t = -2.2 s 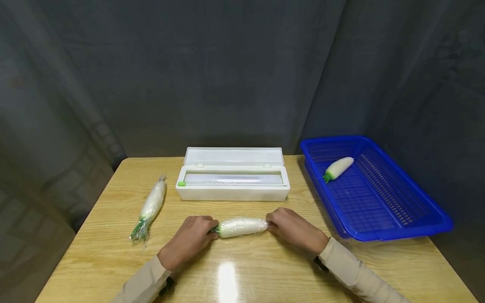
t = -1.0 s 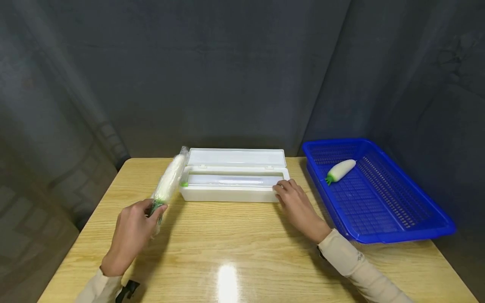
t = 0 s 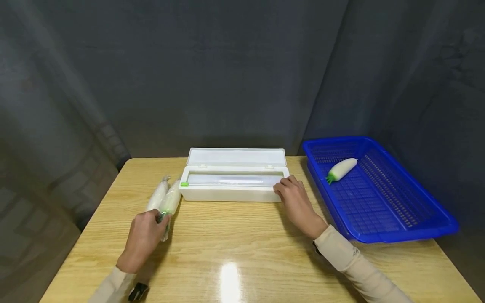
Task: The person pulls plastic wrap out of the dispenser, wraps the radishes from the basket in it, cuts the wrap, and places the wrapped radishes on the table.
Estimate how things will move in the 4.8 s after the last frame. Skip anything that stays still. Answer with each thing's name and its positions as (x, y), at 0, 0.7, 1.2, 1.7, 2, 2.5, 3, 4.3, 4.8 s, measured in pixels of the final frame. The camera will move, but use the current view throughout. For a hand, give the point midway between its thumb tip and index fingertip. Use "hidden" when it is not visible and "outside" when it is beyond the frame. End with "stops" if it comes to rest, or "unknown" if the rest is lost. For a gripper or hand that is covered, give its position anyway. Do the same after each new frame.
left hand: (166, 223) (168, 226) (167, 221) (188, 203) (208, 194) (232, 185) (246, 176) (262, 175) (256, 182)

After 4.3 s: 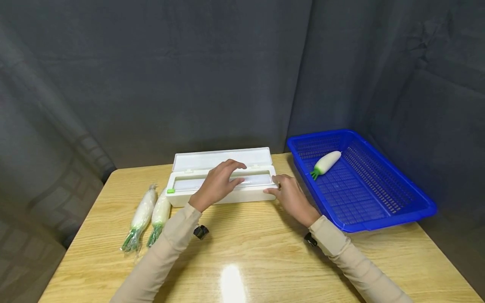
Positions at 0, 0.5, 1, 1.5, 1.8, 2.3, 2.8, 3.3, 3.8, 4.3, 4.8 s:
left hand: (248, 175) (242, 182) (240, 184) (240, 184) (238, 184) (237, 184) (239, 184) (239, 183) (239, 183) (233, 183) (212, 188)
right hand: (272, 192) (273, 192) (262, 184) (257, 185) (256, 186) (255, 186) (255, 185) (253, 185) stops

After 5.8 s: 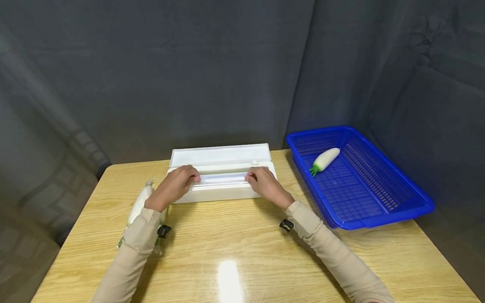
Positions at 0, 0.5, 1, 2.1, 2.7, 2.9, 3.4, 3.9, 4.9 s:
left hand: (200, 181) (199, 176) (198, 174) (187, 182) (185, 178) (185, 179) (182, 180) (180, 178) (178, 175)
right hand: (249, 181) (243, 181) (244, 178) (248, 177) (246, 180) (250, 179) (253, 179) (253, 177) (259, 167)

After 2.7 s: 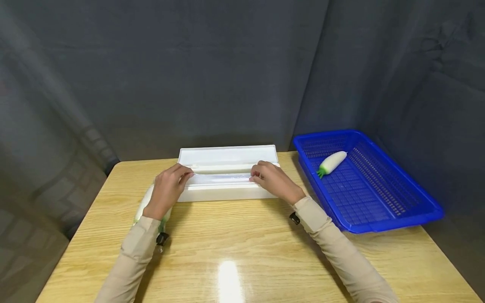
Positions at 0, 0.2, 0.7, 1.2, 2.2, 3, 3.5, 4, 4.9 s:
left hand: (193, 176) (192, 178) (189, 179) (188, 177) (186, 173) (184, 172) (182, 169) (180, 167) (176, 165)
right hand: (253, 180) (257, 179) (260, 179) (260, 178) (266, 168) (268, 167) (271, 165) (273, 163) (273, 161)

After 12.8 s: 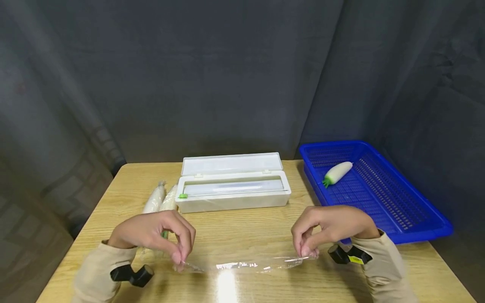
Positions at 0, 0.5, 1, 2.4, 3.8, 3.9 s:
clear plastic wrap sheet: (241, 231) (238, 241) (238, 246) stops
left hand: (180, 267) (184, 291) (194, 296) (189, 197) (189, 191) (189, 191)
right hand: (307, 258) (307, 272) (299, 279) (287, 193) (287, 189) (287, 189)

